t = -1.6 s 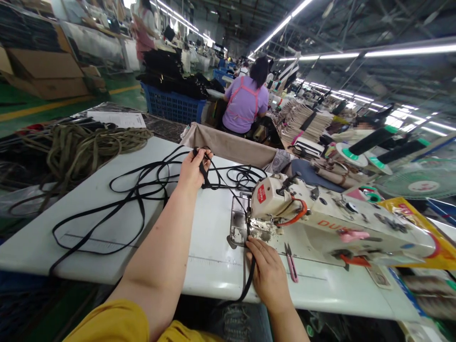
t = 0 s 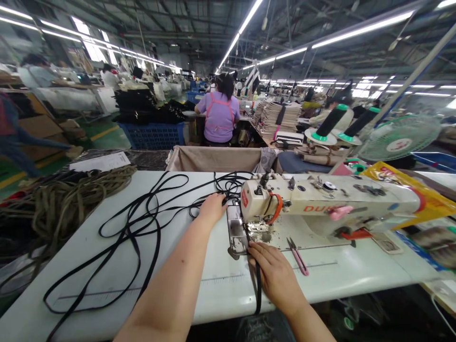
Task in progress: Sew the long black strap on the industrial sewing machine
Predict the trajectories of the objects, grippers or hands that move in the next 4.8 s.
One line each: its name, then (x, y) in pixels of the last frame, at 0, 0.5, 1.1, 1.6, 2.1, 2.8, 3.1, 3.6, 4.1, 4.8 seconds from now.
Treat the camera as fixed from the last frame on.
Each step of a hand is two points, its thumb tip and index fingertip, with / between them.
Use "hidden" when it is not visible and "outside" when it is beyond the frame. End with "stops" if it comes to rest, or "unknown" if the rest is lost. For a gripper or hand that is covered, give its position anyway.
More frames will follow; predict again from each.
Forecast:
long black strap: (214, 195) (199, 197) (193, 195) (186, 189) (177, 185) (162, 184) (158, 184) (206, 189) (211, 202) (205, 199)
left hand: (226, 207)/(225, 201) (199, 184)/(200, 183) (184, 175)/(187, 178) (167, 170)/(174, 176) (148, 171)/(158, 176) (118, 178)/(133, 184) (117, 176)/(130, 182) (215, 182)/(214, 180) (238, 213)/(240, 209) (230, 199)/(231, 196)

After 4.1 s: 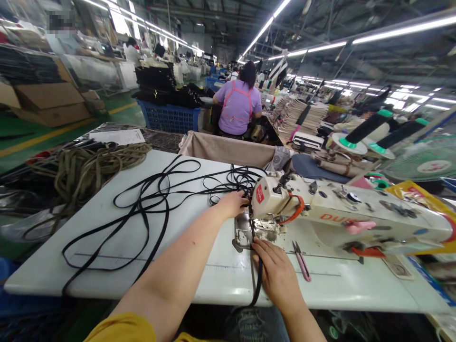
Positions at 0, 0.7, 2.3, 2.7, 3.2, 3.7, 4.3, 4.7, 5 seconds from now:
long black strap: (221, 193) (216, 189) (203, 175) (189, 172) (178, 176) (187, 171) (209, 193) (206, 179) (204, 176)
left hand: (246, 208)/(248, 204) (240, 193)/(242, 190) (196, 164)/(194, 163) (177, 161)/(174, 161) unknown

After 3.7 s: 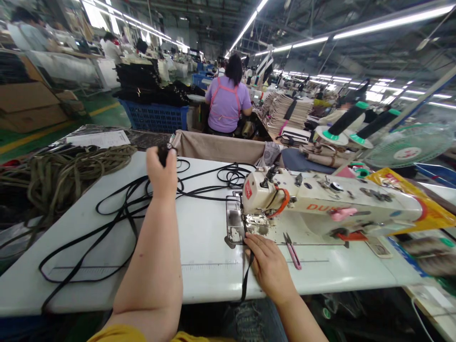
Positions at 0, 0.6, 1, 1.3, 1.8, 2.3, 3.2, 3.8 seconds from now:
long black strap: (173, 171) (200, 192) (195, 178) (193, 175) (185, 177) (177, 179) (151, 176) (145, 174)
left hand: (171, 152)/(164, 150) (228, 196)/(226, 193) (205, 172)/(204, 169) (195, 168)/(194, 165) (177, 161)/(175, 160) unknown
right hand: (249, 251)/(243, 240) (250, 250)/(242, 240) (250, 250)/(243, 239) (249, 251)/(242, 240) (250, 250)/(242, 239) (250, 250)/(242, 239) (250, 250)/(242, 238) (261, 253)/(242, 246)

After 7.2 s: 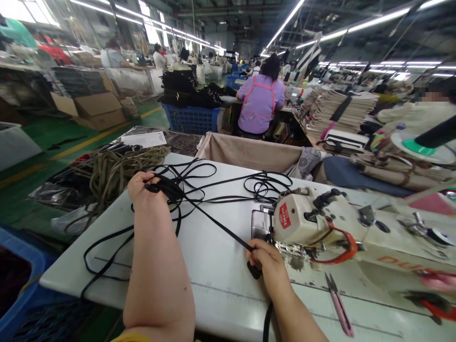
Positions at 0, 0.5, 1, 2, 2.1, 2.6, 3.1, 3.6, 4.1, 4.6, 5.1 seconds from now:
long black strap: (171, 191) (172, 191) (172, 186) (219, 212) (222, 204) (231, 196) (225, 193) (222, 195) (222, 197) (226, 200) (228, 204)
pink thread snips: (338, 305) (338, 305) (338, 305) (338, 305) (338, 305) (338, 305) (338, 305) (338, 305) (338, 305) (356, 316) outside
right hand: (253, 251)/(247, 256) (256, 253)/(252, 261) (253, 253)/(249, 260) (250, 249)/(249, 227) (249, 252)/(247, 228) (245, 258)/(235, 250) (242, 261)/(232, 262) (240, 266)/(230, 269) (317, 300)/(306, 291) (356, 316)/(348, 312) outside/(448, 301)

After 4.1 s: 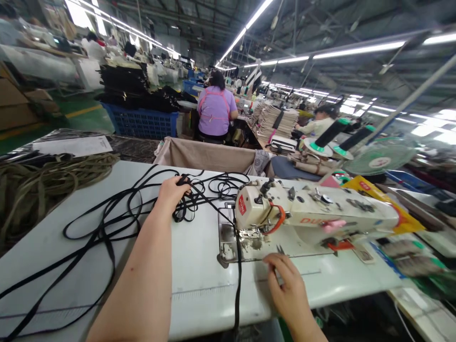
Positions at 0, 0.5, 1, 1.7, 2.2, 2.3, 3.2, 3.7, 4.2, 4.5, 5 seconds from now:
long black strap: (187, 199) (192, 202) (194, 205) (197, 207) (201, 210) (200, 211) (195, 212) (198, 210) (199, 206) stops
pink thread snips: (283, 256) (298, 270) (348, 249) (339, 234) stops
left hand: (191, 185)/(190, 182) (198, 189)/(194, 188) (203, 186)/(201, 187) (197, 184)/(199, 184) (206, 191)/(205, 192) (207, 192)/(204, 193) (205, 193)/(203, 194) (205, 192)/(204, 195) (206, 186)/(205, 187) (197, 182)/(197, 183) (195, 182)/(195, 183)
right hand: (271, 266)/(264, 262) (296, 269)/(292, 268) (344, 243)/(336, 239) (243, 324)/(232, 299) (240, 323)/(228, 307) (234, 326)/(227, 309) outside (230, 281)/(229, 274) (236, 270)/(232, 253) (245, 267)/(233, 256) (244, 269)/(234, 258)

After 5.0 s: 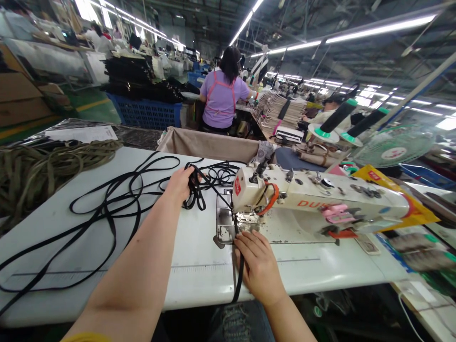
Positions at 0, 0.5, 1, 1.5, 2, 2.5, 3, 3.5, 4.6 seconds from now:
long black strap: (195, 188) (192, 184) (187, 180) (176, 176) (169, 174) (171, 174) stops
left hand: (194, 167)/(194, 168) (189, 165)/(189, 165) (179, 161)/(179, 160) (164, 154)/(164, 155) (147, 154)/(148, 153) (150, 153)/(152, 153) (152, 153)/(153, 153) (152, 150)/(153, 153) (161, 148)/(160, 153)

